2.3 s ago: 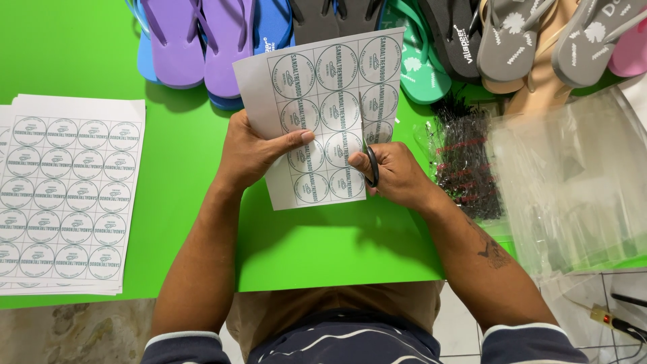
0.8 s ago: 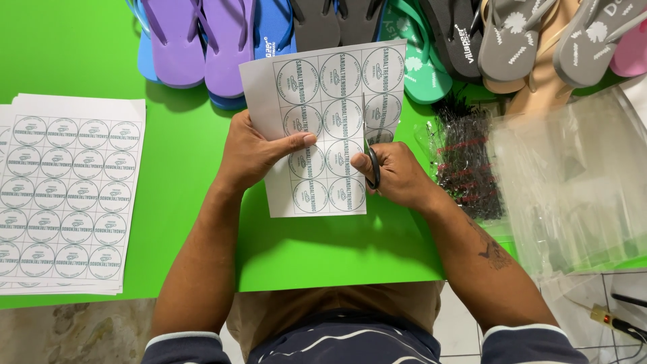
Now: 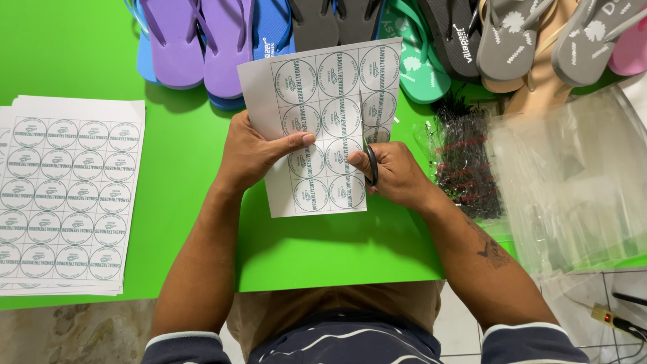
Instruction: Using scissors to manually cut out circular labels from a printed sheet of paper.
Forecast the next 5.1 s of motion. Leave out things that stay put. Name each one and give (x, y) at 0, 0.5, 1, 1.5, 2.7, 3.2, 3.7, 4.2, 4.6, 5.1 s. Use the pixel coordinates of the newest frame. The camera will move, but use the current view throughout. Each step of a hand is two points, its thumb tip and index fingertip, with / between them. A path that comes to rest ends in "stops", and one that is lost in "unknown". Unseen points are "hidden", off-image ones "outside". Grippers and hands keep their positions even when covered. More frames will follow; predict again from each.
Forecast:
printed sheet of round labels: (309, 131) (310, 128) (314, 138) (315, 138) (312, 141) (315, 150) stops

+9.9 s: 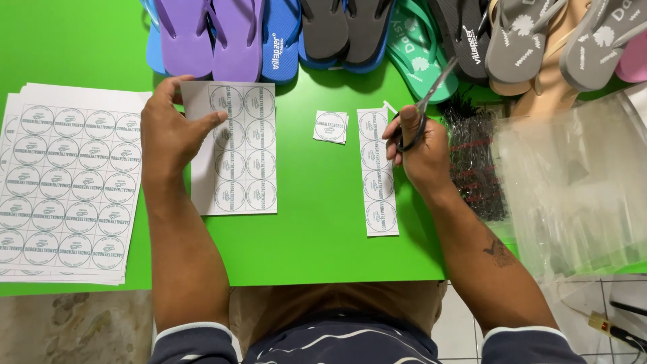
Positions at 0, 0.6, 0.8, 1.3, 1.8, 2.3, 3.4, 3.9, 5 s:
black-handled scissors: (421, 107) (469, 102) (466, 104) (415, 113) (462, 107) (438, 118) (378, 137) (420, 118) (356, 161)
printed sheet of round labels: (231, 149) (239, 159) stops
strip of four round labels: (378, 172) (378, 172) (378, 172) (377, 168) (322, 114) (321, 133) (290, 118) (313, 126) (289, 122)
left hand: (219, 117)/(190, 79) (368, 194)/(368, 165) (368, 195)/(367, 167) (371, 181)/(374, 149) (338, 121)/(334, 122) (366, 144)/(361, 144) (327, 122)/(329, 128) (355, 135)/(352, 142) (331, 126)/(333, 121)
right hand: (409, 104)/(383, 137) (458, 85)/(419, 106) (454, 87)/(415, 107) (382, 134)/(405, 114) (415, 97)/(420, 97) (379, 131)/(409, 109) (355, 146)/(357, 161) (369, 136)/(386, 114) (344, 165)/(349, 193)

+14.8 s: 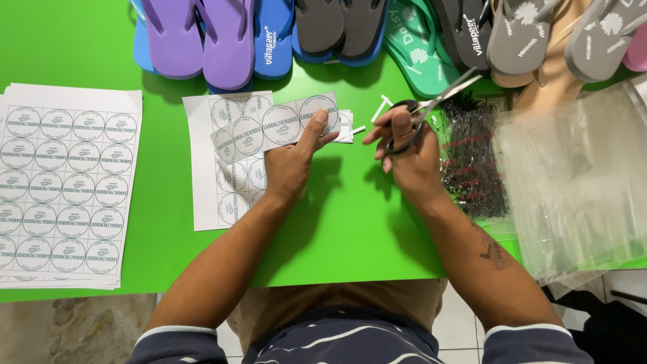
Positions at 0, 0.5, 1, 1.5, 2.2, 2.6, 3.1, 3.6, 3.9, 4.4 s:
black-handled scissors: (422, 111) (408, 114) (424, 123) (432, 115) (393, 122) (351, 165) (352, 160) stops
strip of four round labels: (278, 126) (288, 126) (298, 126) (305, 118) (286, 112) (283, 112) (300, 122) stops
thin white paper sliver: (357, 130) (354, 128) hidden hidden (383, 113) stops
left hand: (329, 122)/(327, 120) (332, 134)/(318, 138) (356, 124)/(338, 110) (337, 115)/(329, 109) (316, 120)/(314, 121) (314, 120)/(313, 117) (329, 128)/(333, 130) stops
right hand: (404, 110)/(379, 128) (385, 112)/(369, 132) (365, 129)/(392, 113) (379, 120)/(410, 107) (375, 122)/(363, 138) (335, 174)/(349, 199) (338, 166)/(348, 194) stops

